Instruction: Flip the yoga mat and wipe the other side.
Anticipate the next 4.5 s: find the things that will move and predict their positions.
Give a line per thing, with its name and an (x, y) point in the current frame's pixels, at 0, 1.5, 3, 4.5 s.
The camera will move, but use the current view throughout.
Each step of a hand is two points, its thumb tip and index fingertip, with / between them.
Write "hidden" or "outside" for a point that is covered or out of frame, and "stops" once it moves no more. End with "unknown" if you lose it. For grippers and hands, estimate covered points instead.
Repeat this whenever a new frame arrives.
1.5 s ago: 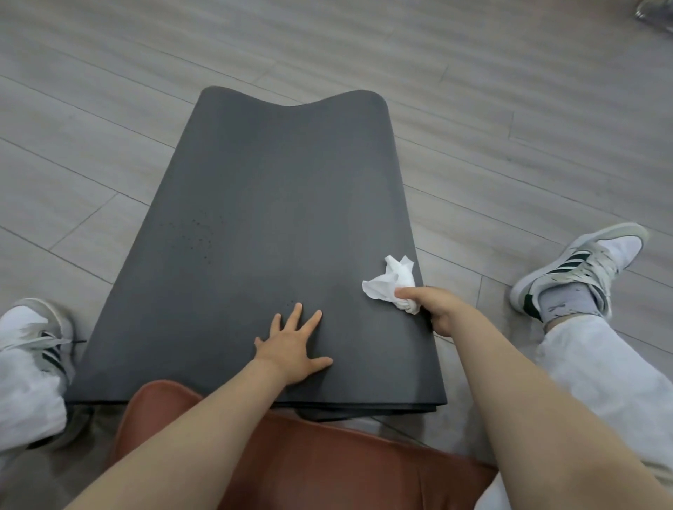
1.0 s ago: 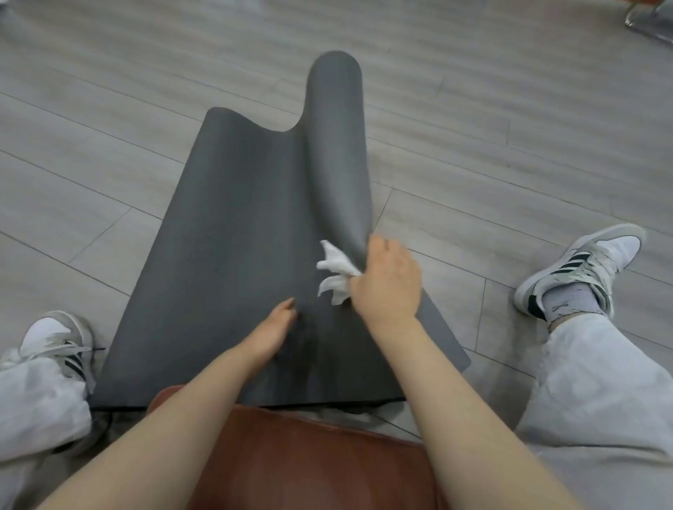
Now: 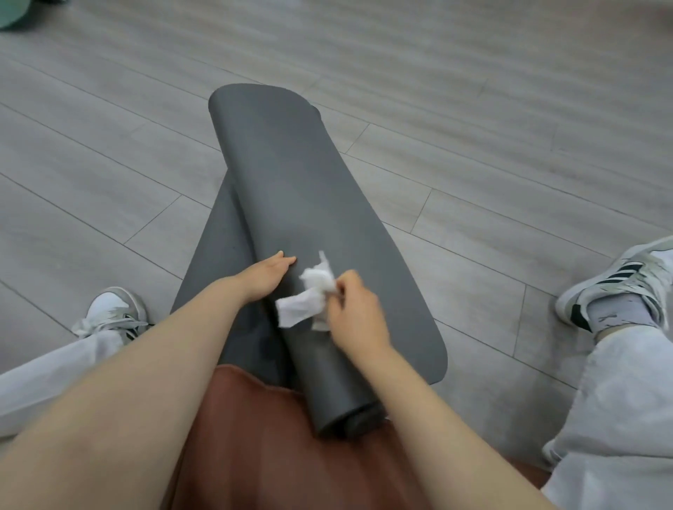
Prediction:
gray yoga mat: (305, 237) (308, 247) (270, 239) (405, 256)
crumpled white wipe: (310, 294) (373, 291) (321, 303) (619, 306)
left hand: (286, 263)/(290, 255) (297, 277)/(274, 260) (287, 290)/(290, 260) (481, 336)/(480, 304)
right hand: (334, 295)/(337, 294) (374, 303)/(371, 303) (331, 307)/(351, 296) (655, 313)/(646, 299)

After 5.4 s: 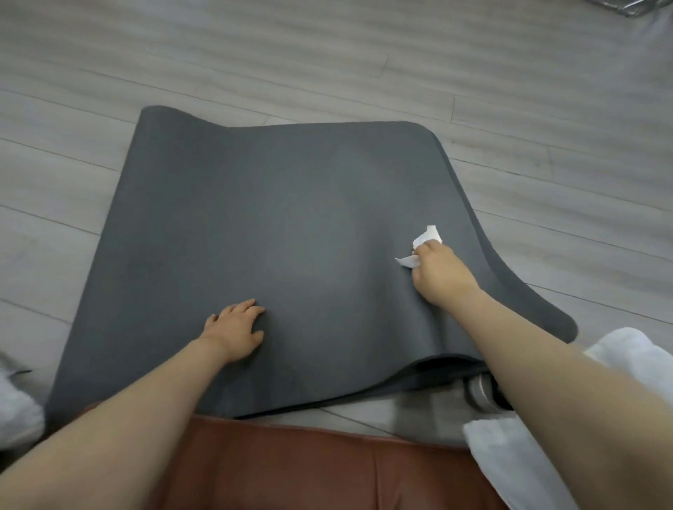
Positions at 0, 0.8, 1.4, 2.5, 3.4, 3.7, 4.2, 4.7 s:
gray yoga mat: (289, 252) (277, 254) (284, 250) (302, 250) (311, 222) (319, 217) (329, 226) (304, 225)
crumpled white wipe: (423, 245) (506, 321) (506, 316) (309, 362) (369, 287) (401, 276) (396, 313) (189, 254)
left hand: (263, 330)/(263, 304) (408, 381)/(411, 316) (405, 375)/(426, 326) (165, 346)/(158, 312) (191, 323)/(141, 292) (206, 314)/(171, 303) (223, 374)/(164, 335) (204, 328)/(187, 303)
right hand: (425, 265)/(419, 262) (477, 323)/(485, 311) (483, 340)/(490, 334) (313, 408)/(309, 349) (381, 294)/(365, 276) (420, 291)/(400, 271) (399, 332)/(405, 318) (199, 263)/(189, 258)

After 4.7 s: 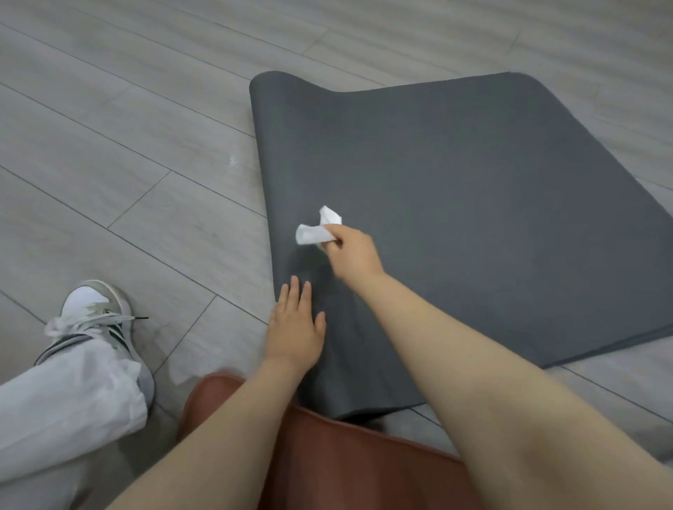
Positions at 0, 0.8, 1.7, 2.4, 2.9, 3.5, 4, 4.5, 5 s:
crumpled white wipe: (320, 228) (268, 298) (357, 247) (331, 266) (300, 289) (353, 271) (520, 279) (382, 290) (278, 323)
left hand: (319, 308)/(303, 278) (309, 315)/(295, 311) (314, 314)/(291, 308) (290, 312)/(285, 292) (271, 297)/(281, 284) (262, 300)/(284, 284) stops
right hand: (330, 240)/(317, 232) (287, 304)/(265, 291) (362, 274)/(368, 248) (346, 281)/(336, 275) (315, 313)/(307, 295) (364, 291)/(360, 275) (514, 293)/(523, 298) (396, 309)/(393, 298) (289, 370)/(280, 353)

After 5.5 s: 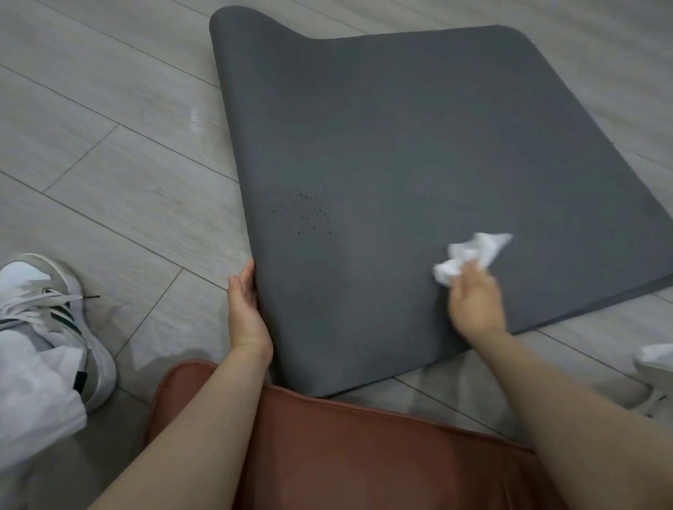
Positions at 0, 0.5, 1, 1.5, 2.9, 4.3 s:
crumpled white wipe: (471, 256) (514, 262) (315, 317) (291, 338) (317, 353) (329, 353)
left hand: (233, 277)/(257, 259) (235, 276)/(258, 258) (236, 276)/(259, 260) (246, 272)/(266, 257) (279, 328)/(270, 283) (273, 317)/(273, 283)
right hand: (462, 279)/(466, 280) (474, 280)/(496, 278) (336, 357)/(325, 332) (315, 380)/(300, 354) (352, 384)/(328, 369) (320, 367)/(314, 365)

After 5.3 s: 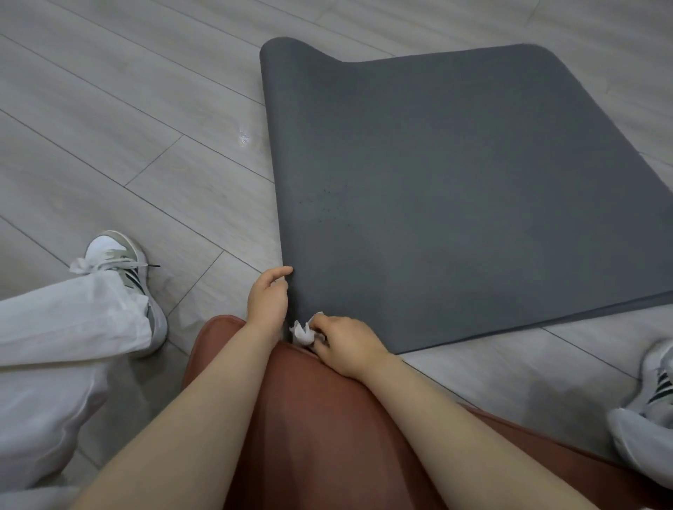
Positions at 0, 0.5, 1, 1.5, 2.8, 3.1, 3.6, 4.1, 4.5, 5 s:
crumpled white wipe: (305, 332) (309, 293) (301, 304) (309, 202) (328, 195) (380, 286) (356, 228) (438, 295) (360, 211) (483, 274)
left hand: (284, 287)/(296, 267) (272, 269)/(281, 260) (273, 269)/(283, 260) (277, 269)/(287, 263) (281, 267)/(287, 261) (284, 262)/(282, 250) (285, 263)/(281, 247) (286, 258)/(282, 241) (306, 259)/(285, 245) (315, 257)/(288, 241)
right hand: (316, 335)/(314, 327) (313, 295)/(310, 291) (321, 307)/(312, 305) (321, 220)/(319, 206) (333, 206)/(322, 192) (381, 282)/(394, 288) (356, 231)/(358, 228) (443, 301)/(451, 309) (362, 212)/(365, 211) (488, 269)/(489, 276)

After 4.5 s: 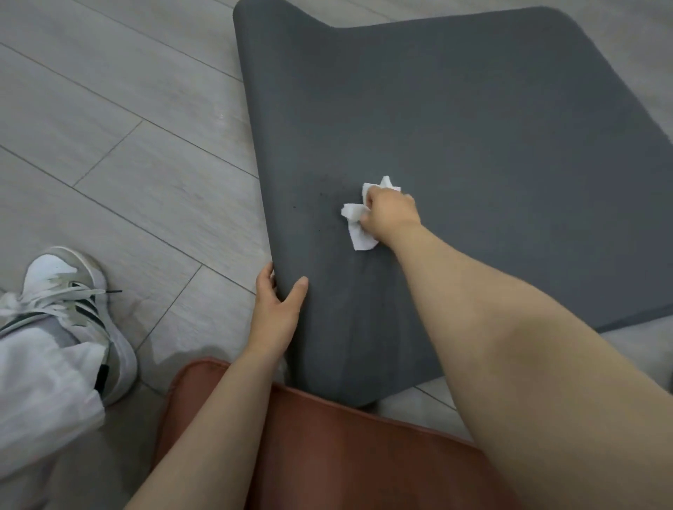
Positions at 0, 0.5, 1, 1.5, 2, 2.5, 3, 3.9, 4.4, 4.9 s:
gray yoga mat: (447, 174) (452, 178) (453, 172) (450, 184) (446, 181) (462, 192) (502, 210) (478, 186) (472, 182) (468, 181)
crumpled white wipe: (364, 213) (511, 288) (401, 187) (518, 280) (482, 216) (535, 304) (488, 345) (422, 279) (410, 271) (428, 276)
left hand: (303, 278)/(277, 259) (316, 278)/(280, 256) (310, 279)/(279, 256) (311, 278)/(281, 254) (319, 278)/(279, 253) (335, 318)/(287, 286) (333, 282)/(295, 231) (215, 146)/(173, 99) (282, 302)/(323, 240) (253, 244)/(329, 217)
right hand: (366, 215)/(370, 214) (517, 283)/(517, 290) (393, 197)/(403, 190) (496, 293)/(509, 303) (474, 234)/(483, 232) (547, 310)/(553, 288) (488, 360)/(488, 360) (435, 312)/(417, 263) (425, 298)/(411, 235) (418, 323)/(448, 277)

